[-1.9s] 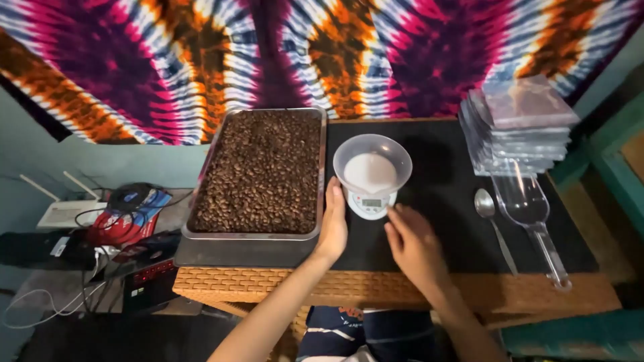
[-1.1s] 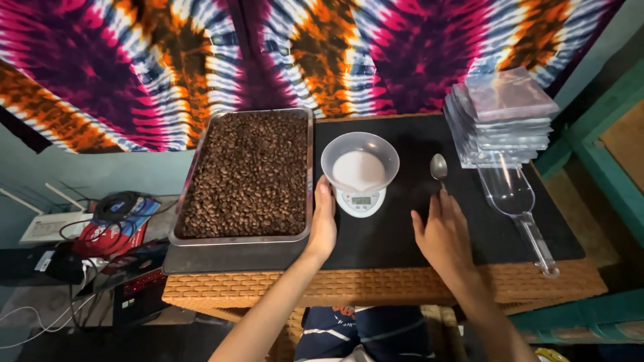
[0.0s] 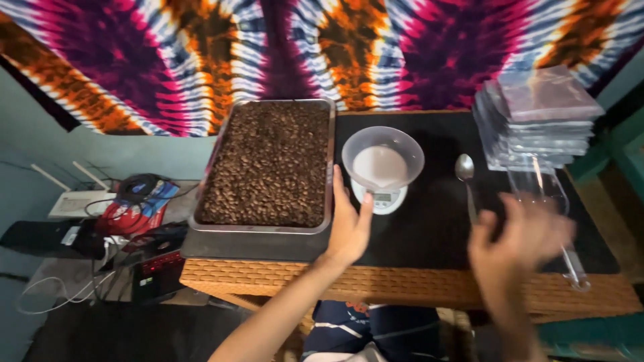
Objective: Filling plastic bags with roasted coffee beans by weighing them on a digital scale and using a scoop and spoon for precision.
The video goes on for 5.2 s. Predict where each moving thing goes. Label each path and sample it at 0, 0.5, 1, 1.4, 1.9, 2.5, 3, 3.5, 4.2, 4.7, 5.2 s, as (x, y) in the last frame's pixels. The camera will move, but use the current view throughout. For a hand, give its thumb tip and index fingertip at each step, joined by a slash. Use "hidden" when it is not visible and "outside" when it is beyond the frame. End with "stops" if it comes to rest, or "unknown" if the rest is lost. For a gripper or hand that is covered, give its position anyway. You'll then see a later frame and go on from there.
clear plastic scoop: (545, 206) (547, 204) (540, 203) (343, 206) (296, 208) (299, 208) (312, 195) (315, 192) (318, 190) (335, 170) (405, 135)
left hand: (367, 195)/(335, 169) (392, 229)/(373, 186) (314, 213)/(314, 210) (273, 187)/(274, 173) (279, 187)/(283, 173) (256, 182)/(269, 165) (265, 184)/(277, 171) (267, 184)/(270, 165) (263, 189)/(261, 160) (296, 169)/(293, 135) (367, 147)/(352, 115)
right hand: (490, 215)/(510, 200) (554, 241)/(573, 215) (532, 234)/(546, 197) (384, 233)/(364, 198) (322, 216)/(319, 209) (330, 231)/(322, 207) (346, 214)/(336, 192) (352, 214)/(341, 190) (361, 216)/(349, 191) (384, 186)/(375, 155) (415, 149)/(422, 116)

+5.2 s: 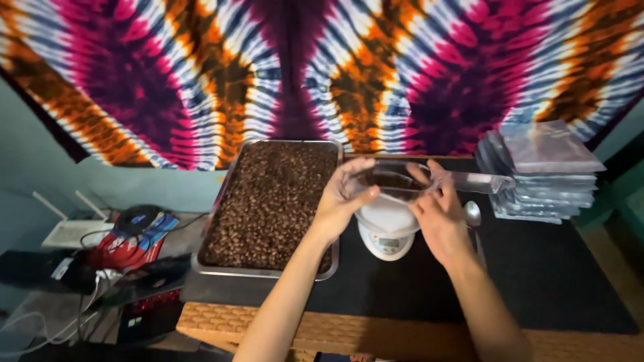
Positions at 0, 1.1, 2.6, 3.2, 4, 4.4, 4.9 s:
clear plastic scoop: (418, 183) (452, 188) (460, 191) (462, 192) (463, 192) (467, 193) (474, 192)
left hand: (379, 192)/(364, 160) (363, 194)/(358, 177) stops
right hand: (427, 197)/(432, 164) (444, 191)/(461, 172) (479, 185)/(462, 174) (483, 186)/(463, 176) (484, 185)/(465, 177) (491, 184)/(470, 177) (500, 184)/(481, 176)

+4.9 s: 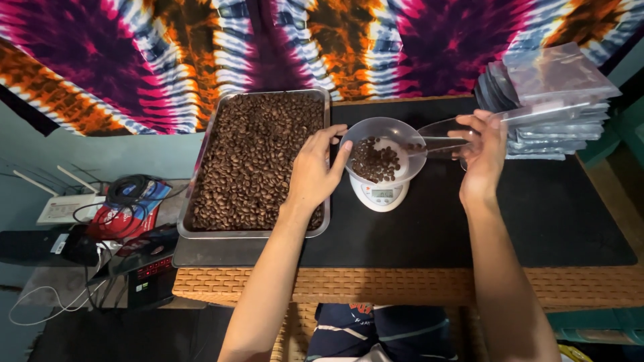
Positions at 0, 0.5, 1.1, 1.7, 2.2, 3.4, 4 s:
clear plastic scoop: (471, 132) (478, 130) (442, 132) (388, 148) (315, 228) (287, 215) (322, 190)
left hand: (350, 143)/(344, 128) (350, 144)/(345, 127) (349, 144)/(344, 128) (332, 137)/(341, 131) (254, 147)/(254, 143) (240, 139)/(258, 136) (256, 143)/(287, 131)
right hand: (500, 121)/(479, 114) (506, 122)/(488, 113) (441, 133)/(443, 109) (422, 154)/(421, 153) (319, 232)/(326, 217) (297, 243)/(295, 230) (337, 216)/(348, 190)

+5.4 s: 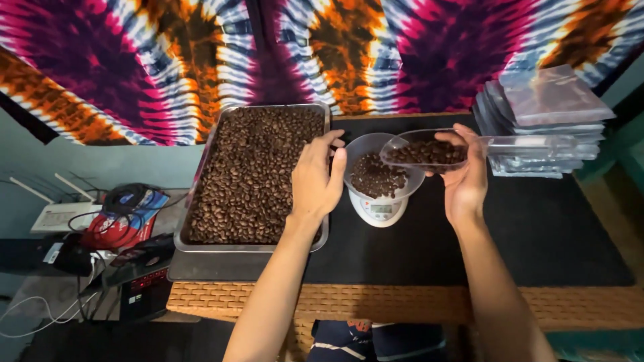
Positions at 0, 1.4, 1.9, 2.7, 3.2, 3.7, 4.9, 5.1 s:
clear plastic scoop: (455, 150) (454, 150) (465, 150) (469, 150) (472, 153) (462, 151) (469, 153) (469, 153)
left hand: (342, 149)/(341, 133) (338, 147)/(339, 134) (342, 151)/(345, 141) (350, 160)/(345, 170) stops
right hand: (478, 144)/(460, 127) (477, 144)/(457, 130) (488, 137)/(467, 129) (497, 143)/(475, 132) (494, 143)/(479, 132) stops

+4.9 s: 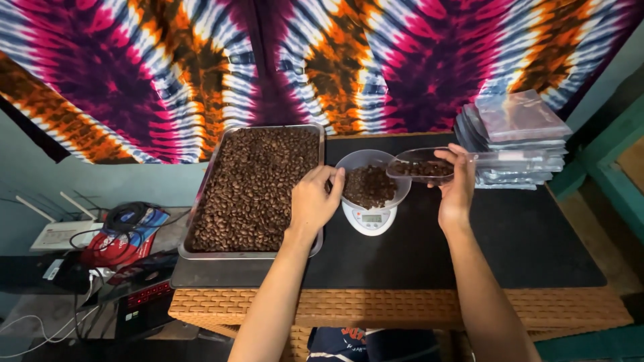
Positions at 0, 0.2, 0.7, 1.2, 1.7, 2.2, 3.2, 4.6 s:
clear plastic scoop: (449, 164) (448, 164) (452, 164) (446, 164) (442, 166) (448, 164) (424, 158) (416, 161)
right hand: (467, 156)/(453, 146) (467, 155)/(453, 147) (472, 155)/(459, 146) (464, 156)/(453, 144) (463, 158)/(446, 147) (466, 157)/(452, 146) (438, 153)/(431, 136) (433, 157)/(425, 140)

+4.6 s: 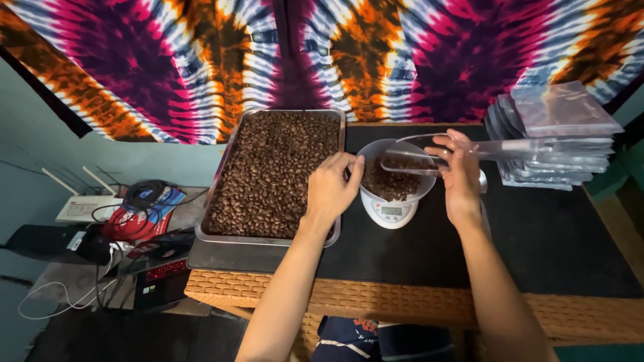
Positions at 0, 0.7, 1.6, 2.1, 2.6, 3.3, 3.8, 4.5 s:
clear plastic scoop: (445, 154) (469, 154) (470, 158) (467, 165) (445, 172) (341, 243) (331, 244) (314, 229)
left hand: (362, 159)/(359, 169) (362, 160)/(359, 171) (361, 159)/(359, 169) (362, 159)/(358, 167) (364, 193)/(359, 168) (301, 236)/(299, 222) (249, 211)/(252, 206) (253, 209)/(254, 208)
right hand: (465, 151)/(455, 132) (483, 152)/(479, 133) (489, 152)/(478, 137) (465, 159)/(473, 137) (475, 172)/(474, 147) (355, 275)/(350, 235) (338, 262)/(330, 229) (315, 244)/(312, 229)

